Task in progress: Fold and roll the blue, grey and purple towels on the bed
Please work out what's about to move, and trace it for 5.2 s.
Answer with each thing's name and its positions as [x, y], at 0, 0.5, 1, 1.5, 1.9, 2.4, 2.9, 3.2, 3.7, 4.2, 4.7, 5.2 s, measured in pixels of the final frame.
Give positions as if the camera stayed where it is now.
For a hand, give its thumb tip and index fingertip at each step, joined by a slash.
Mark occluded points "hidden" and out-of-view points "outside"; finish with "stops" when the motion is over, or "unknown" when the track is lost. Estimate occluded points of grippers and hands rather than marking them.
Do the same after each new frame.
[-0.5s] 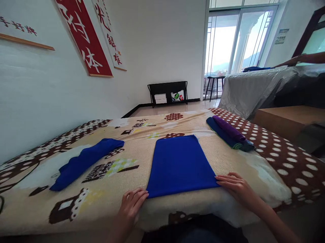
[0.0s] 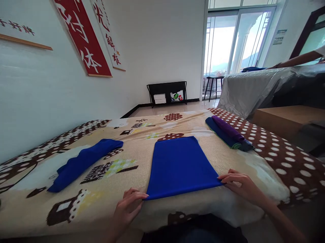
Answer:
left hand: [142, 201]/[147, 199] [149, 190]/[148, 191] [147, 192]/[151, 190] [176, 201]/[185, 193] [159, 204]/[166, 191] [183, 203]/[188, 186] [159, 195]/[160, 182] [179, 193]/[182, 180] [153, 191]/[157, 178] [145, 196]/[151, 191] [145, 193]/[149, 188] [140, 199]/[146, 196]
right hand: [225, 185]/[221, 185] [219, 179]/[217, 178] [217, 179]/[210, 174] [192, 196]/[183, 192] [211, 193]/[204, 181] [190, 199]/[181, 185] [203, 186]/[202, 174] [182, 192]/[177, 182] [207, 181]/[204, 168] [219, 182]/[214, 178] [219, 181]/[213, 177] [223, 185]/[218, 184]

